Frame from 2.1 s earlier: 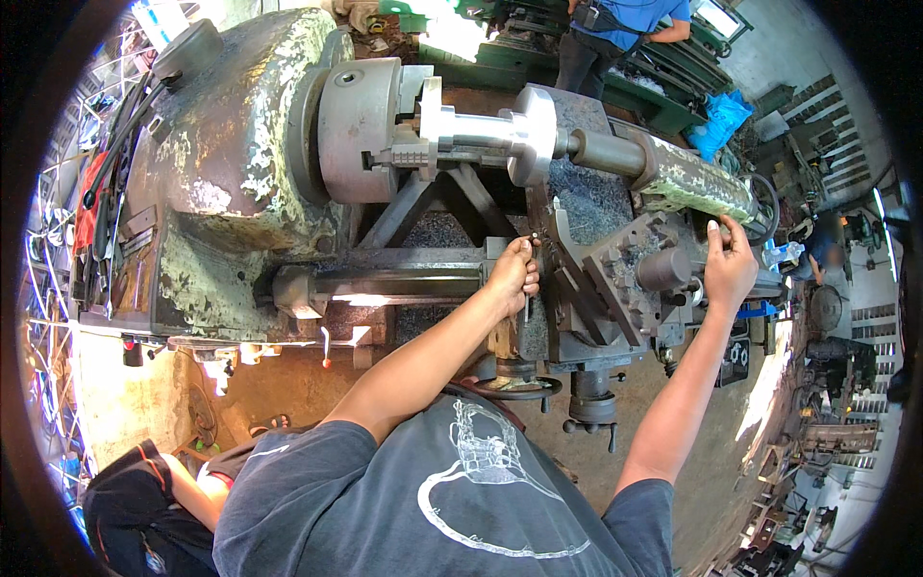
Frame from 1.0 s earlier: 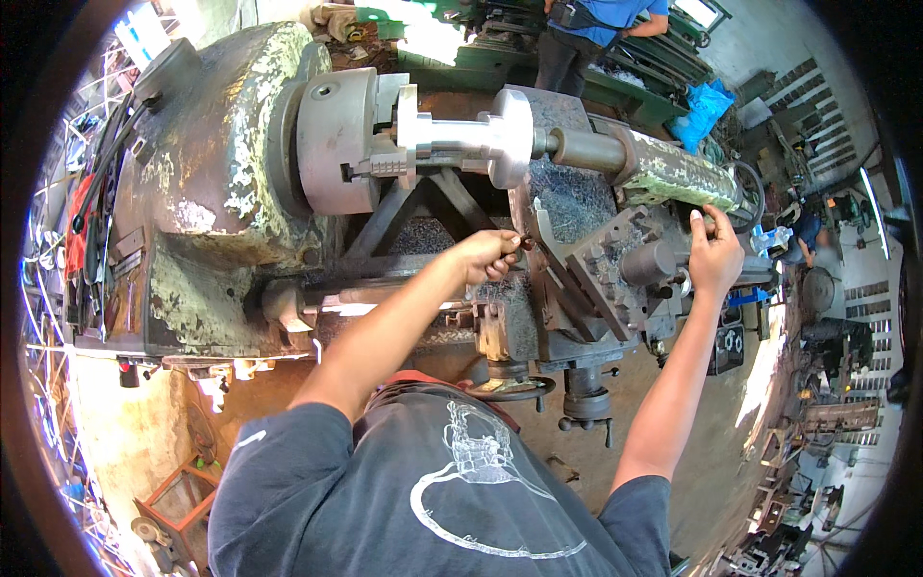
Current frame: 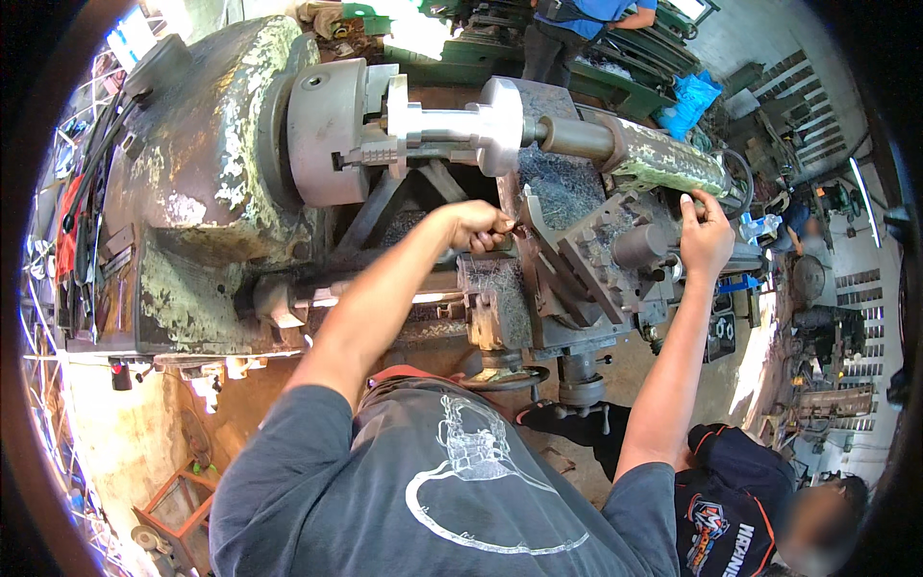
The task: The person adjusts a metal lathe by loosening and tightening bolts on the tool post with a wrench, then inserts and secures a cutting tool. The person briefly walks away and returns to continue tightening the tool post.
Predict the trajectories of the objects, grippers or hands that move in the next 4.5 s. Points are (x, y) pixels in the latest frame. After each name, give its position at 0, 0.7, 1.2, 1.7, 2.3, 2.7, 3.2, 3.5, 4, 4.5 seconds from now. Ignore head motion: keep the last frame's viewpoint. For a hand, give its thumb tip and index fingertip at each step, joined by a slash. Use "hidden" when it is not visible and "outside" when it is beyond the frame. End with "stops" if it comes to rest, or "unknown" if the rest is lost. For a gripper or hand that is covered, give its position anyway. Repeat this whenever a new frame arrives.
steel hex key: (499, 231) (485, 249) (479, 232) (512, 208) (503, 235) (461, 279) (465, 282) (418, 314) (95, 301) (106, 250)
left hand: (512, 225)/(512, 233) (474, 220)/(486, 218) (478, 246)/(475, 250) (502, 217)/(509, 215) (491, 247)/(497, 240) (451, 295)/(460, 284) (454, 293)/(462, 283) (410, 336)/(407, 313) (105, 329)/(100, 313) (101, 274)/(96, 263)
right hand: (685, 198)/(694, 193) (494, 266)/(514, 260) (539, 298)/(552, 285) (560, 329)/(575, 303) (540, 192)/(554, 184) (536, 180)/(555, 166) (541, 179)/(558, 168) (493, 129)/(520, 123) (120, 262)/(116, 251) (285, 316)/(286, 292)

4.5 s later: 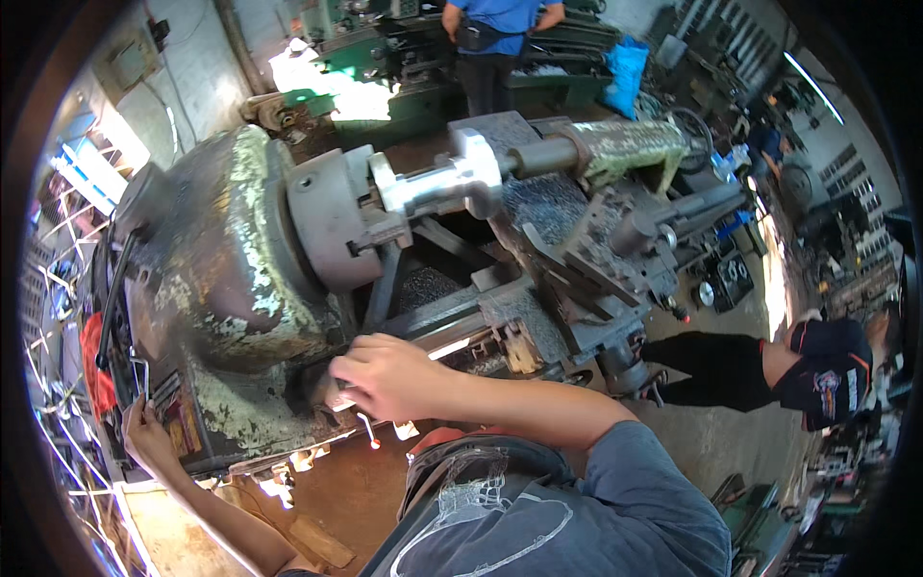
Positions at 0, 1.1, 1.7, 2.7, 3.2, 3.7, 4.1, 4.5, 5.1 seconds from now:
silver open-end wrench: hidden hidden (518, 291) (524, 253) (513, 254) (507, 260) (532, 276) (553, 334) (532, 267)
left hand: (146, 404)/(138, 395) (141, 408)/(131, 410) (491, 308)/(486, 296) (524, 266)/(507, 257) (509, 270)/(495, 300) (522, 271)/(486, 295) (558, 287)/(526, 321) (569, 340)/(531, 368) (539, 277)/(496, 308)
right hand: (348, 396)/(343, 375) (612, 360)/(615, 347) (621, 291)/(625, 286) (647, 185)/(646, 189) (646, 196)/(641, 190) (640, 181)/(631, 180) (639, 180)/(625, 176) (643, 183)/(631, 184) (642, 187)/(639, 194)

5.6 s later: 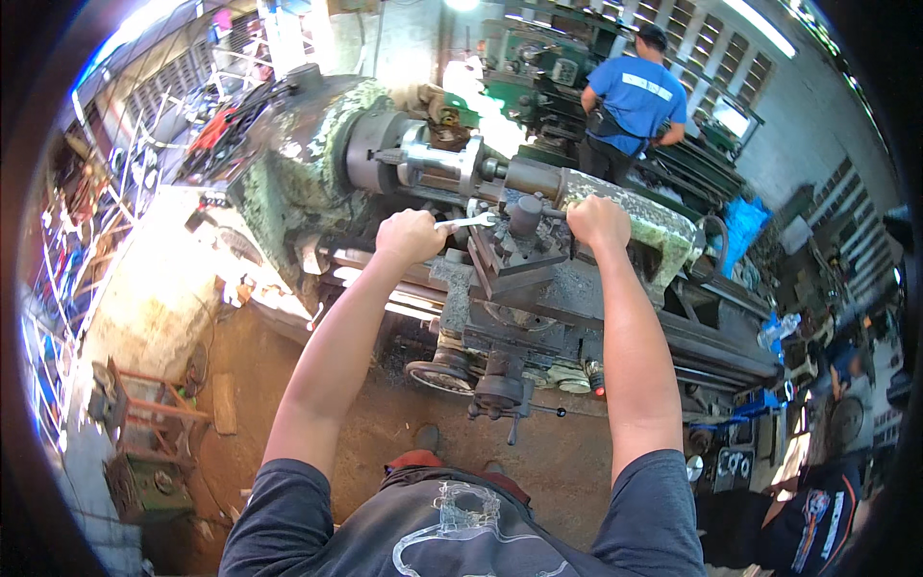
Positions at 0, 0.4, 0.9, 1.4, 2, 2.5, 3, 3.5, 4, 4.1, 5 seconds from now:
silver open-end wrench: (454, 224) (449, 223) (449, 220) (449, 224) (439, 213) (426, 209) (443, 218) (449, 224) (454, 229) (454, 229) (465, 240)
left hand: (454, 226)/(424, 234) (454, 226)/(418, 235) (453, 226)/(412, 235) (454, 229)/(414, 239) (434, 212)/(395, 215) (416, 209)/(391, 213) (444, 221)/(408, 228) (436, 201)/(424, 193) (364, 221)/(359, 227) (362, 229)/(357, 235) (449, 244)/(426, 249)
right hand: (579, 204)/(587, 215) (575, 203)/(579, 210) (576, 202)/(577, 208) (577, 207)/(581, 219) (557, 202)/(554, 204) (552, 206)/(549, 205) (569, 201)/(571, 207) (415, 219)/(396, 213) (438, 215)/(421, 227) (439, 214)/(422, 227) (463, 228)/(427, 226)

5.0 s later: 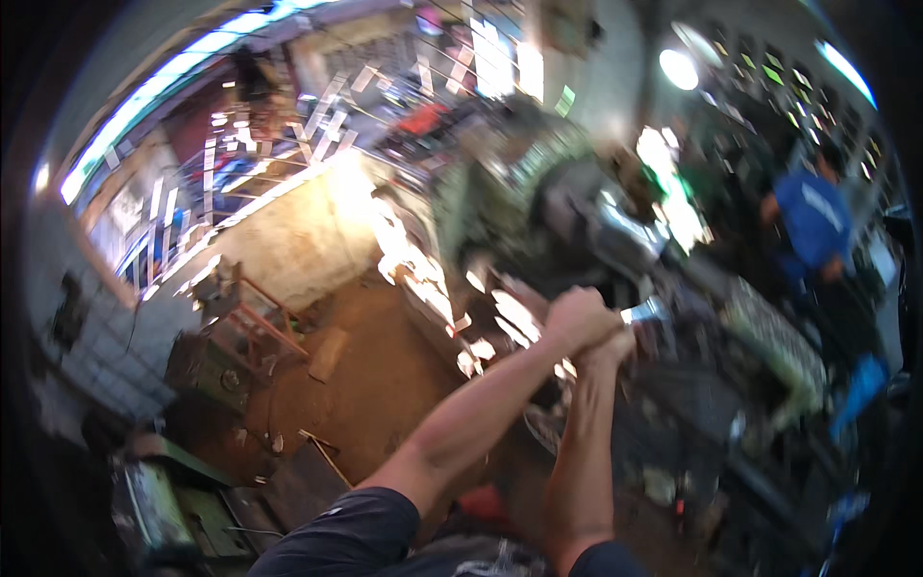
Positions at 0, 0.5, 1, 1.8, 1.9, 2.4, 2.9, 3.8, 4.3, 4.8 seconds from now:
silver open-end wrench: (632, 314) (625, 355) (624, 309) (637, 308) (639, 309) (632, 341) (601, 383) (610, 302) (601, 293) (625, 270)
left hand: (617, 313)/(595, 309) (595, 350)/(596, 341) (607, 268)/(602, 282) (628, 242)/(632, 253) (630, 255)/(629, 270) (602, 331)/(595, 340) (573, 418)/(573, 425) (583, 308)/(582, 320) (577, 296)/(576, 306) (601, 285)/(610, 301)
right hand: (633, 302)/(602, 288) (605, 354)/(589, 350) (604, 293)/(596, 278) (646, 283)/(619, 293) (645, 283)/(621, 288) (618, 322)/(606, 333) (592, 406)/(600, 401) (664, 319)/(670, 327) (665, 298)/(666, 301) (641, 294)/(644, 279)

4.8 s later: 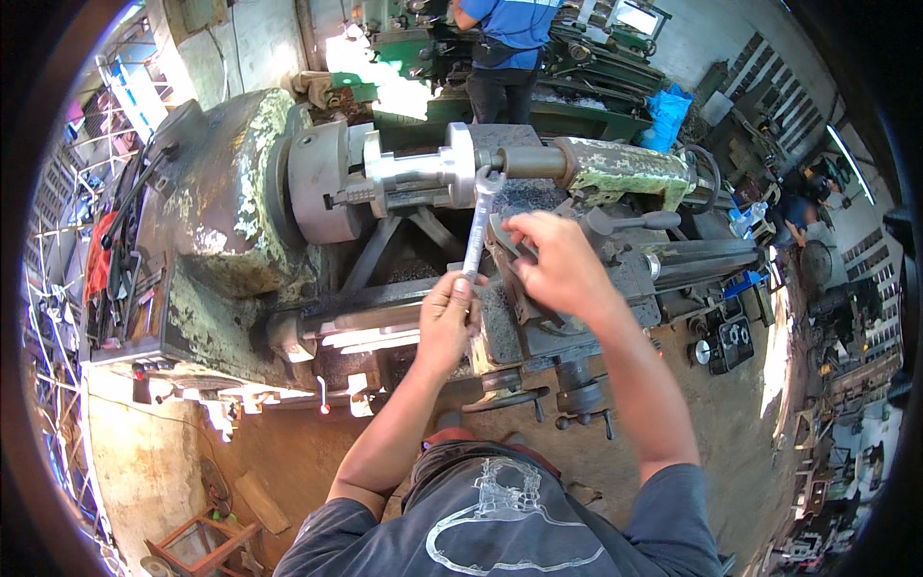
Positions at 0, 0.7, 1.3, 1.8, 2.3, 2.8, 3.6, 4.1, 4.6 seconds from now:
silver open-end wrench: (476, 238) (651, 380) (649, 460) (649, 439) hidden hidden hidden (554, 428) (626, 274)
lathe cutting tool: (503, 241) (499, 239) (482, 279) (362, 318) (351, 490) hidden hidden (352, 481) (360, 452)
left hand: (466, 280)/(486, 285) (503, 230)/(473, 224) (462, 266)/(420, 272) (365, 325)/(333, 288) (353, 502)/(331, 475) (348, 519)/(331, 510) (346, 509)/(335, 500) (349, 483)/(338, 473) (357, 457)/(345, 451)
right hand: (524, 257)/(514, 237) (646, 377)/(637, 386) (644, 460)/(637, 467) (642, 444)/(638, 452) (541, 491)/(543, 490) (494, 487)/(495, 488) (461, 500)/(460, 503) (547, 444)/(556, 431) (632, 296)/(630, 287)

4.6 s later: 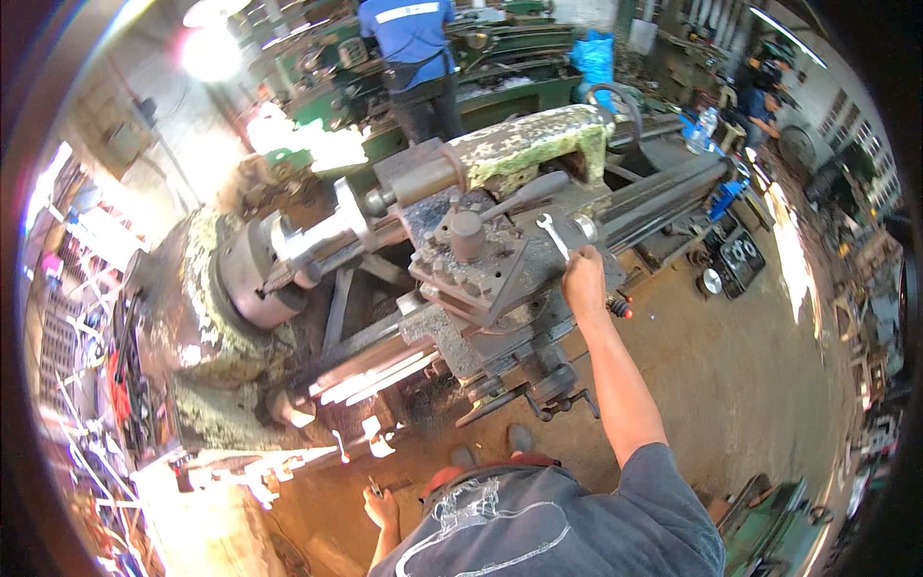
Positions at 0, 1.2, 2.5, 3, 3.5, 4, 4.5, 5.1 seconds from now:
lathe cutting tool: (387, 488) (378, 525) (377, 507) (386, 511) (387, 518) (387, 514) stops
left hand: (385, 492)/(374, 490) (376, 529)/(371, 529) (375, 512)/(366, 509) (383, 518)/(374, 513) (386, 525)/(376, 522) (387, 520)/(377, 516) (383, 516)/(373, 512) (385, 515)/(374, 509)
right hand: (574, 267)/(570, 258) (464, 264)/(467, 255) (465, 281)/(465, 268) (435, 265)/(443, 251) (435, 247)/(437, 244) (413, 261)/(418, 254) (460, 262)/(458, 256) (462, 277)/(484, 260)

